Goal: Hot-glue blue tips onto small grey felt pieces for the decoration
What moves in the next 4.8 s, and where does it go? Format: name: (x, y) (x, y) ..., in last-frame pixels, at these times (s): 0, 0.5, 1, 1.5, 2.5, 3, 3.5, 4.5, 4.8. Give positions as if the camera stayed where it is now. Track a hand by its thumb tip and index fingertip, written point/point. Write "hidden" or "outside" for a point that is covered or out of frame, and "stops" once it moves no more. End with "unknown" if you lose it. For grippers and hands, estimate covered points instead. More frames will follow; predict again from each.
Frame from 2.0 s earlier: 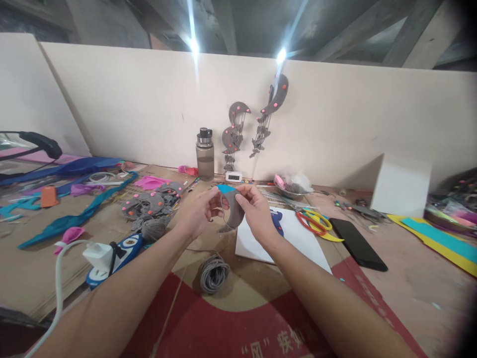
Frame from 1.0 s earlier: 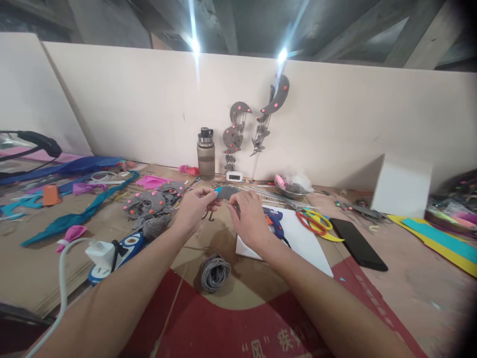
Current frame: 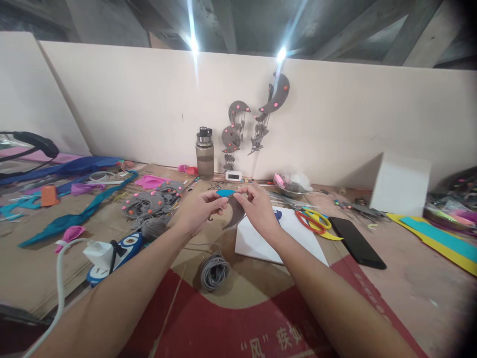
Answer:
grey yarn-wrapped crescent with blue tip: (235, 207) (222, 199) (228, 205) (233, 210) (227, 210) (224, 204) (220, 200) (187, 183) (183, 184)
ball of grey yarn: (214, 272) (214, 272) (214, 272) (214, 272) (214, 272) (214, 272) (214, 272) (232, 235) (236, 252)
left hand: (228, 199)/(226, 202) (220, 190)/(216, 195) (225, 195)/(222, 202) (230, 202)/(225, 200) (227, 202)/(225, 204) (225, 197)/(220, 201) (221, 191)/(217, 192) (179, 175)/(175, 177) (172, 174)/(169, 176)

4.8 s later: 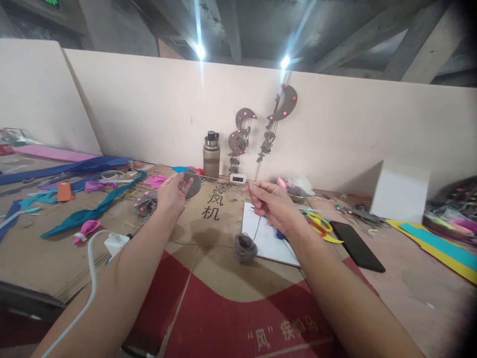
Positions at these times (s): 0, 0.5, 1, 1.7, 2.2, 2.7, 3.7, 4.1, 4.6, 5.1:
grey yarn-wrapped crescent with blue tip: (193, 184) (206, 185) (218, 190) (216, 189) (220, 192) stops
blue hot glue gun: (280, 234) (272, 216) (275, 215) (250, 191) (248, 193) (248, 193) (246, 193) (248, 193) (260, 186) (271, 204)
left hand: (184, 174)/(182, 176) (199, 178)/(198, 179) (214, 181)/(212, 184) (213, 181)/(210, 185) (217, 183)/(214, 187) (219, 184)/(216, 188) (220, 184)/(217, 188) (220, 184)/(217, 189) (218, 183)/(215, 186) (222, 184)/(219, 187)
right hand: (250, 186)/(247, 192) (258, 207)/(261, 215) (277, 224)/(280, 228) (245, 208)/(242, 199) (245, 212)/(240, 203) (245, 213)/(241, 203) (245, 213)/(240, 206) (245, 213)/(241, 205) (254, 204)/(252, 196) (269, 211)/(275, 215)

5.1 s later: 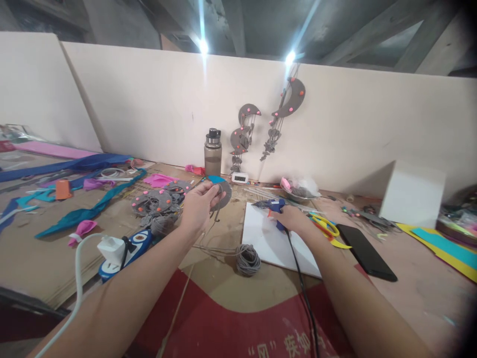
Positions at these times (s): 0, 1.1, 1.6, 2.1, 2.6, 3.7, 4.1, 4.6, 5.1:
grey yarn-wrapped crescent with blue tip: (224, 192) (226, 196) (229, 197) (231, 198) (231, 197) (228, 201) (229, 201) (224, 199) (226, 198)
blue hot glue gun: (275, 206) (277, 216) stops
left hand: (223, 185)/(219, 188) (227, 188)/(225, 187) (227, 188)/(225, 189) (228, 187)/(228, 190) (228, 187)/(227, 189) (226, 189)/(225, 191) (229, 188)/(228, 194) (229, 190)/(228, 191) (228, 187)/(228, 186)
right hand: (272, 213)/(278, 217) (232, 191)/(231, 195) (236, 189)/(234, 197) (238, 187)/(235, 197) (238, 186)/(239, 196) (234, 189)/(235, 194) (231, 188)/(231, 194) (234, 190)/(231, 192) (237, 189)/(234, 193)

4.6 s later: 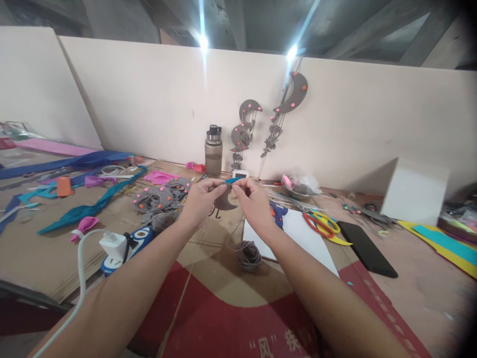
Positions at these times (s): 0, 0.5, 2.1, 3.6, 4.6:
grey yarn-wrapped crescent with blue tip: (225, 196) (227, 194) (226, 195) (224, 192) (216, 187)
blue hot glue gun: (278, 213) (278, 213) (278, 213) (278, 213) (274, 202)
left hand: (229, 186)/(229, 188) (228, 183)/(229, 183) (233, 199)/(233, 200) (229, 190)/(227, 192) (222, 181)/(220, 180)
right hand: (235, 186)/(232, 188) (238, 186)/(235, 190) (236, 196)/(230, 195) (230, 211)/(226, 219) (275, 210)/(275, 212)

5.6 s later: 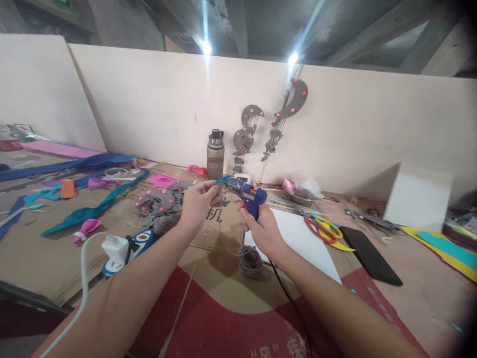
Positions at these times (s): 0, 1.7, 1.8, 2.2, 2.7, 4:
grey yarn-wrapped crescent with blue tip: (216, 192) (217, 189) (216, 189) (216, 190) (225, 185) (225, 191)
blue hot glue gun: hidden hidden (259, 193) (271, 204) (279, 221) (279, 221)

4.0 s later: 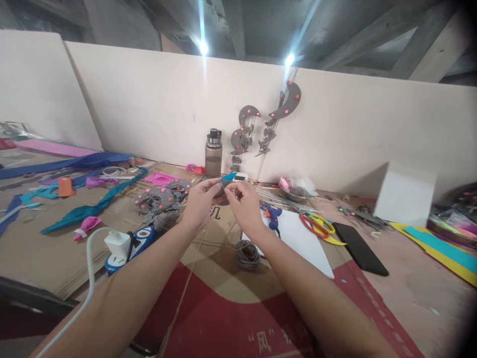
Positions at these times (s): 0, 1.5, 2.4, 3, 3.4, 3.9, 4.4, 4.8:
right hand: (229, 191)/(227, 193) (237, 186)/(235, 190) (236, 183)/(236, 187) (232, 185)/(233, 189) stops

